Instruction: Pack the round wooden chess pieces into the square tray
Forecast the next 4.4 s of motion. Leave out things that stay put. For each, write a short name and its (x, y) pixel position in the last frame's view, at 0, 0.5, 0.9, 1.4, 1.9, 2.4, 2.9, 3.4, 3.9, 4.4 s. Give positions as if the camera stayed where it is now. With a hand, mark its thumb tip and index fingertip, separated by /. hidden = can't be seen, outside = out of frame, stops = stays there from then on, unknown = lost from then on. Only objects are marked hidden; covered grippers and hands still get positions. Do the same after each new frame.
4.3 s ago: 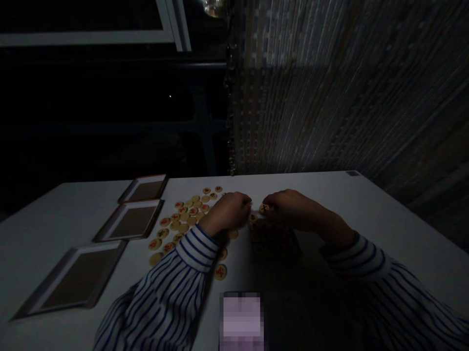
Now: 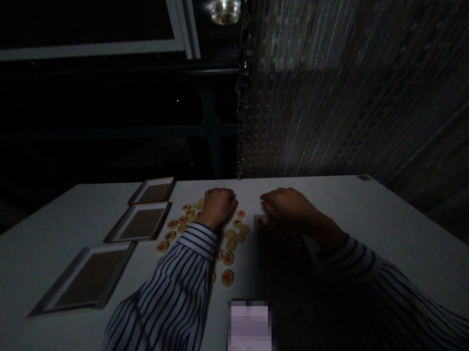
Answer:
round wooden chess piece with dark character: (233, 198) (234, 197) (234, 197) (238, 188) (248, 183) (265, 192) (273, 199) (275, 196) stops
left hand: (237, 199)/(232, 200) (237, 201)/(233, 201) (236, 199)/(235, 195) (241, 191)/(241, 180) (251, 189)/(251, 174) (267, 198)/(269, 179) (276, 205)/(279, 185) (276, 204)/(271, 189) (274, 198)/(273, 191) (272, 196)/(274, 193)
right hand: (264, 203)/(262, 201) (264, 205)/(261, 201) (264, 206)/(260, 203) (268, 202)/(264, 199) (274, 202)/(269, 198) (281, 197)/(274, 195) stops

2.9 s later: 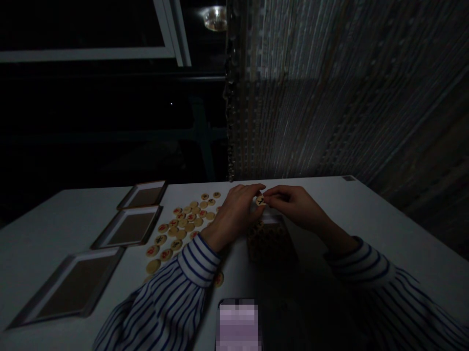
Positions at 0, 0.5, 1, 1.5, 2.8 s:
left hand: (263, 206)/(266, 187) (263, 205)/(259, 190) (261, 199)/(260, 192) (259, 197)/(261, 194) (258, 196)/(261, 194)

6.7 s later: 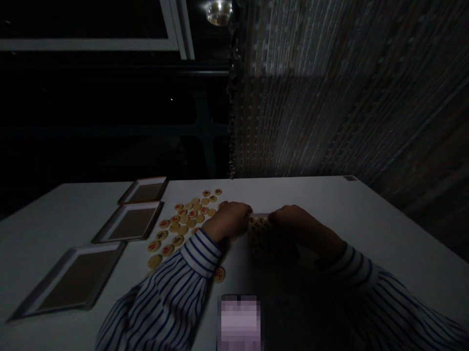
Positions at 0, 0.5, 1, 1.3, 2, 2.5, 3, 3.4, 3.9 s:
left hand: (248, 218)/(252, 216) (250, 220)/(253, 219) (249, 220)/(253, 220) (249, 219)/(252, 220) (248, 220)/(252, 220) (248, 220)/(253, 220) (247, 217)/(251, 213) (220, 192)/(221, 187) (207, 188)/(204, 181)
right hand: (277, 222)/(278, 225) (277, 222)/(278, 224) (270, 221)/(269, 221) (268, 222)/(268, 222) (272, 219)/(272, 220) (276, 221)/(276, 223) (272, 213)/(275, 216) (269, 208)/(269, 210) (261, 196)/(255, 194)

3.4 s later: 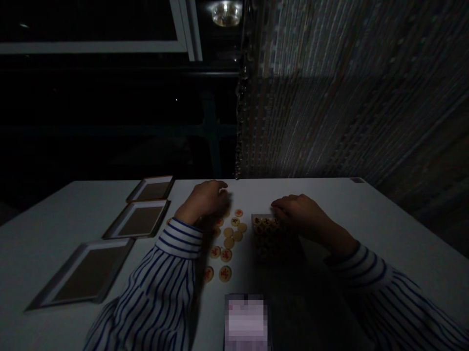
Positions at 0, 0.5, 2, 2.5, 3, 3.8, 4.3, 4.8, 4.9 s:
round wooden chess piece with dark character: (223, 192) (223, 192) (222, 191) (222, 183) (231, 181) (260, 195) (285, 194) stops
left hand: (226, 192)/(227, 187) (214, 188)/(210, 181) (210, 192)/(208, 186) (210, 187)/(210, 182) (228, 178)/(233, 178) (260, 189)/(262, 190) (285, 191)/(286, 192) (288, 192)/(286, 189) (288, 191)/(284, 186)
right hand: (276, 209)/(275, 210) (267, 196)/(261, 194) (225, 195)/(224, 197) (223, 187)/(219, 179) (234, 186)/(230, 177) (263, 196)/(261, 191) (288, 196)/(282, 193) (294, 195)/(283, 192) (292, 194)/(284, 191)

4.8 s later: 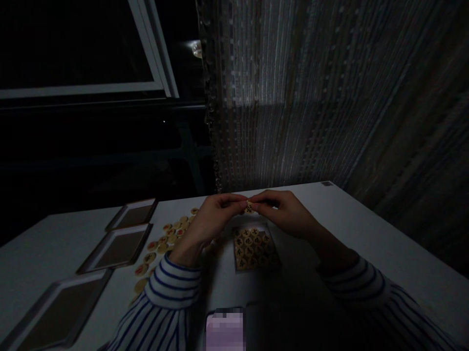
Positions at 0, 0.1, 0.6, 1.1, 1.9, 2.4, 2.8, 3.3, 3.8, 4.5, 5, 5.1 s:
round wooden chess piece with dark character: (249, 207) (248, 206) (246, 200) (247, 200) (249, 206) (248, 203) (248, 206) (248, 204) (249, 204) (257, 211) (262, 224) (263, 225)
left hand: (248, 204)/(250, 201) (248, 203)/(248, 198) (243, 199)/(244, 194) (247, 200)/(248, 197) (248, 203)/(249, 201) (247, 203)/(250, 198) (251, 203)/(249, 204) (247, 200)/(249, 202) (247, 200)/(250, 200) (236, 219)/(237, 215) (235, 224)/(232, 230) (234, 225)/(231, 231)
right hand: (253, 206)/(246, 204) (252, 205)/(247, 203) (253, 201)/(249, 197) (252, 201)/(249, 197) (252, 201)/(246, 201) (248, 210)/(248, 199) (252, 204)/(246, 201) (249, 210)/(245, 201) (250, 212)/(247, 200) (260, 216)/(256, 207) (264, 227)/(263, 225) (265, 228)/(263, 227)

